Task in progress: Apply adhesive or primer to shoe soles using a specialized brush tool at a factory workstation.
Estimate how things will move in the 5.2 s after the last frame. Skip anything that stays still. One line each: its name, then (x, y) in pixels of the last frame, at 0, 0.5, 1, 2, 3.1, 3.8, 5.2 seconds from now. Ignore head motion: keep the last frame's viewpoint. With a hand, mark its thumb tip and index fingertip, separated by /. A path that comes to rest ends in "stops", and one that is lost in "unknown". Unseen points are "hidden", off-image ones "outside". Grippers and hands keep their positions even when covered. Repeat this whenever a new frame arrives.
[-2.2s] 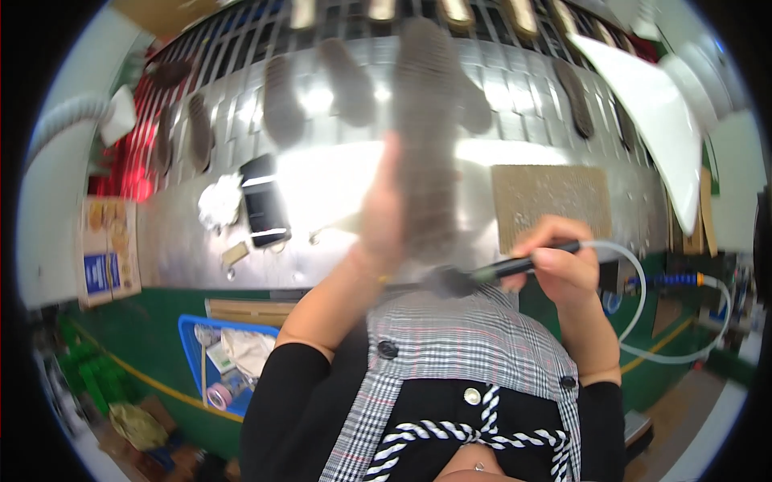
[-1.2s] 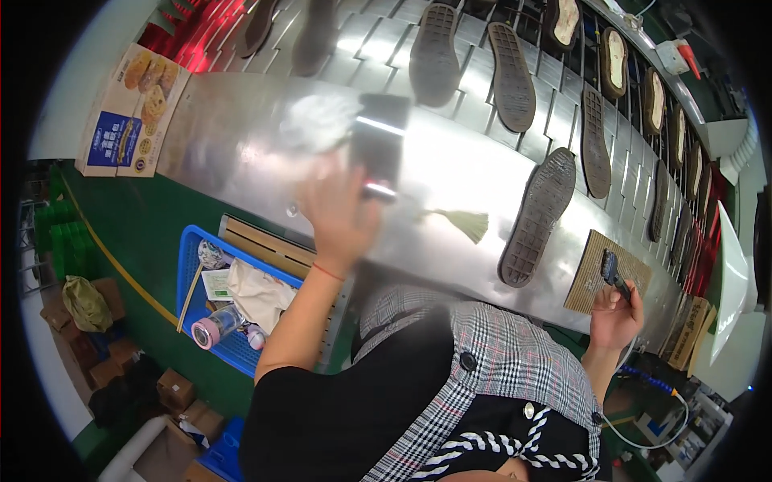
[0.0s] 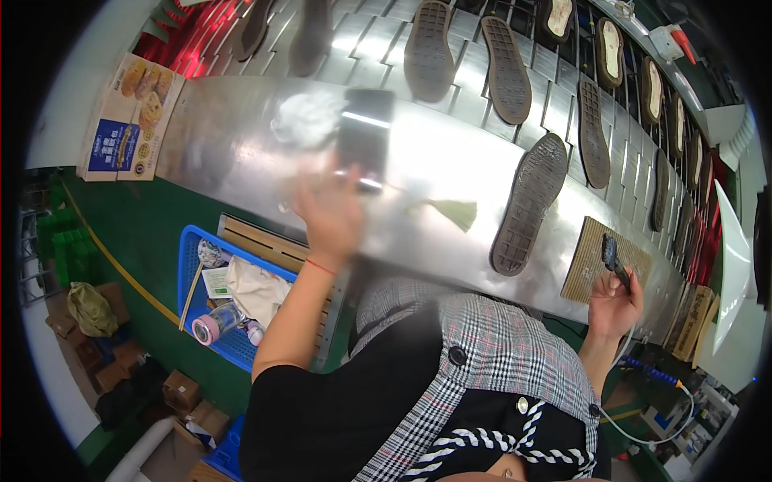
black adhesive brush with feed tube: (616, 265) (614, 273) (614, 271) (614, 258) (611, 260) (588, 266) (600, 294)
dark brown rubber shoe sole: (530, 202) (530, 202) (530, 202) (530, 202) (530, 202) (530, 202) (562, 203)
crumpled white tissue: (304, 118) (304, 118) (304, 118) (252, 117) (236, 131) stops
left hand: (348, 197)/(353, 170) (346, 196)/(354, 167) (342, 194)/(347, 164) (251, 129)/(248, 109) (314, 150)/(316, 134) (475, 230)/(488, 190) (496, 135)/(594, 180)
right hand: (636, 278)/(627, 267) (631, 287)/(624, 277) (630, 283)/(624, 273) (634, 271)/(624, 259) (631, 273)/(620, 260) (614, 277)/(603, 268) (628, 317)/(619, 295)

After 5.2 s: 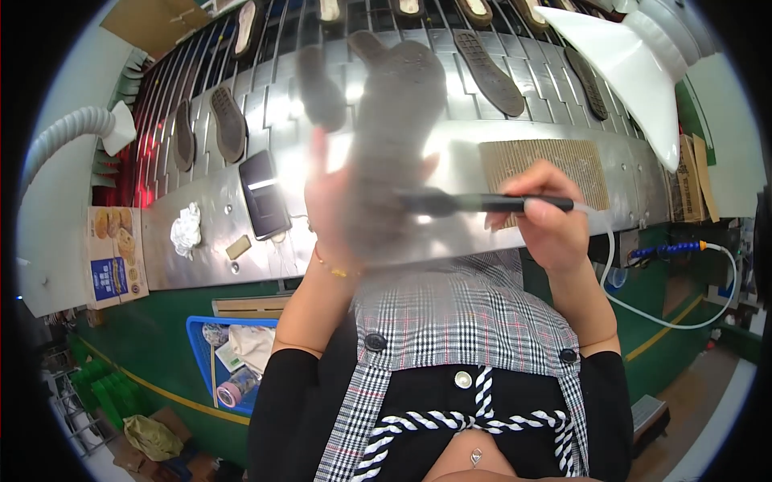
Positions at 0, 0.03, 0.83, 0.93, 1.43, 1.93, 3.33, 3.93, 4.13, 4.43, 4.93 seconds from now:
black adhesive brush with feed tube: (485, 202) (488, 212) (487, 260) (488, 247) (500, 220) (505, 191) (580, 179) (604, 225) (602, 224) (595, 203) (466, 180)
dark brown rubber shoe sole: (388, 151) (391, 155) (391, 161) (391, 162) (390, 166) (390, 150) (471, 136) (553, 81) (565, 88) stops
dark brown rubber shoe sole: (489, 72) (489, 72) (489, 72) (489, 72) (489, 72) (489, 72) (489, 72) (489, 72) (494, 87) (480, 88) (402, 95)
right hand: (536, 207)/(511, 192) (534, 220)/(513, 202) (517, 280)/(503, 266) (523, 277)/(509, 258) (526, 254)/(511, 234) (533, 237)/(522, 217) (591, 192)/(584, 176) (612, 241)/(610, 227) (609, 239)/(606, 225) (613, 217)/(604, 205) (460, 206)/(482, 170)

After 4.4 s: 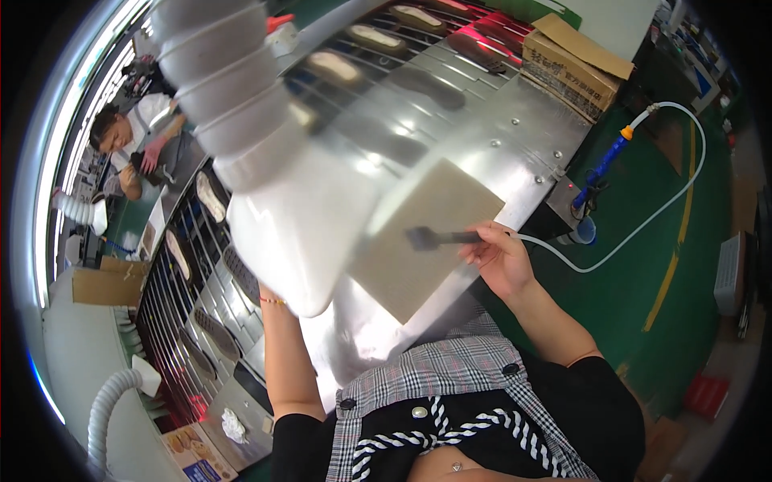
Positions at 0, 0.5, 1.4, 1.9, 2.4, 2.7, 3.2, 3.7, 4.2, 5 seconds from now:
black adhesive brush with feed tube: (458, 237) (298, 370) (295, 420) (295, 412) (311, 414) (303, 382) (306, 373) (292, 371) (299, 427) (308, 430)
dark brown rubber shoe sole: (324, 221) (244, 345) (212, 366) (236, 358) (259, 358) (275, 354) (276, 359) (247, 379) (230, 367) (234, 365)
left hand: (278, 222)/(291, 211) (263, 349)/(256, 309) (206, 400)/(185, 361) (214, 366)/(214, 328) (225, 356)/(251, 321) (224, 362)/(243, 338) (250, 388)/(263, 351) (262, 347)/(266, 317) (229, 380)/(219, 340) (209, 376)/(205, 335)
right hand: (485, 231)/(468, 230) (310, 379)/(295, 366) (317, 431)/(288, 431) (331, 426)/(302, 430) (335, 416)/(316, 415) (338, 401)/(313, 397) (346, 392)/(313, 385) (300, 372)/(297, 362) (311, 422)/(284, 420) (330, 429)/(305, 428)

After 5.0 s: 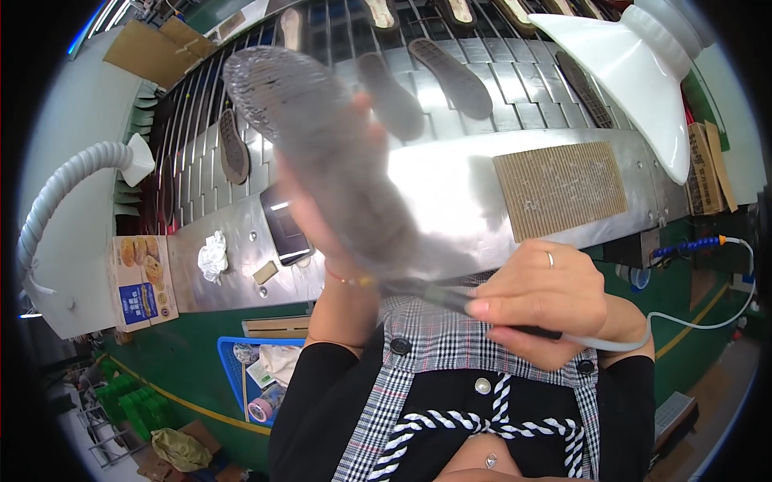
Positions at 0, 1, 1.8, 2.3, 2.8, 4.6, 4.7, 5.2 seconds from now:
black adhesive brush with feed tube: (464, 304) (522, 271) (570, 217) (528, 255) (516, 247) (519, 279) (528, 218) (557, 214)
dark brown rubber shoe sole: (328, 163) (419, 186) (421, 197) (422, 199) (412, 168) (412, 188) (419, 189) (399, 172)
left hand: (272, 157)/(313, 102) (357, 142)/(437, 124) (338, 166)/(425, 150) (356, 154)/(443, 145) (343, 140)/(437, 121) (349, 140)/(442, 125) (353, 139)/(442, 121) (379, 129)/(447, 126)
right hand: (498, 314)/(486, 299) (551, 315)/(540, 308) (593, 268)/(588, 250) (558, 299)/(550, 286) (562, 259)/(550, 232) (557, 298)/(547, 286) (562, 268)/(552, 253) (581, 264)/(580, 239)

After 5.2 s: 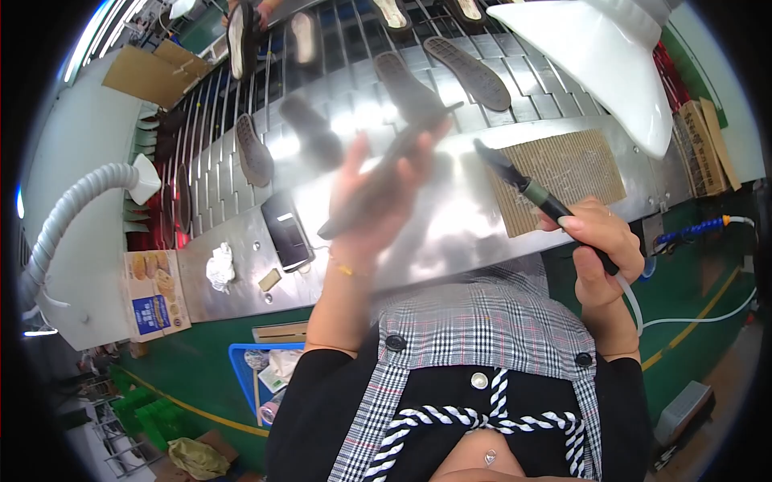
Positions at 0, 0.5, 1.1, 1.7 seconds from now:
black adhesive brush with feed tube: (543, 200) (581, 176) (584, 172) (572, 197)
dark brown rubber shoe sole: (388, 172) (424, 140) (481, 83) hidden
dark brown rubber shoe sole: (467, 74) hidden hidden (408, 130)
left hand: (364, 131)/(433, 123) (393, 108)/(450, 103) (453, 82)/(437, 84) (367, 108)/(402, 92)
right hand: (573, 250)/(569, 224) (568, 194)/(571, 177) (571, 201)/(581, 177) (559, 202)/(570, 166)

